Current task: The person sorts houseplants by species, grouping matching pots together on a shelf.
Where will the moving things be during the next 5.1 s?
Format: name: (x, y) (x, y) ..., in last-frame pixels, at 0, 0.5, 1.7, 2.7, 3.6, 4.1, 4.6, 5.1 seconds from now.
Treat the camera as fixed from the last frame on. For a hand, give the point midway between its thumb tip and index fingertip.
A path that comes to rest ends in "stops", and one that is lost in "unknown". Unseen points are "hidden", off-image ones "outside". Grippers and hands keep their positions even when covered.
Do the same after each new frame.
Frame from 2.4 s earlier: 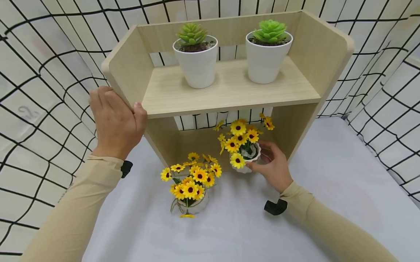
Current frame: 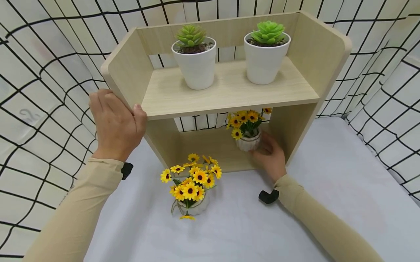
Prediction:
right hand: (248, 142) (235, 164) (195, 197) (188, 192) (189, 191) (190, 191) (194, 192) (195, 192)

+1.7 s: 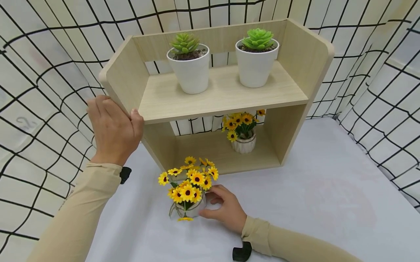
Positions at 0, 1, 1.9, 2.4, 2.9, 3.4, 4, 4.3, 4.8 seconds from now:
sunflower pot with twine bow: (190, 192) (190, 191) (191, 191) (192, 189) (194, 189) (195, 189) (197, 178) (199, 169) (203, 154)
right hand: (192, 199) (186, 194) (187, 193) (188, 193) (191, 195) (193, 194) (197, 183) (198, 174) (200, 159)

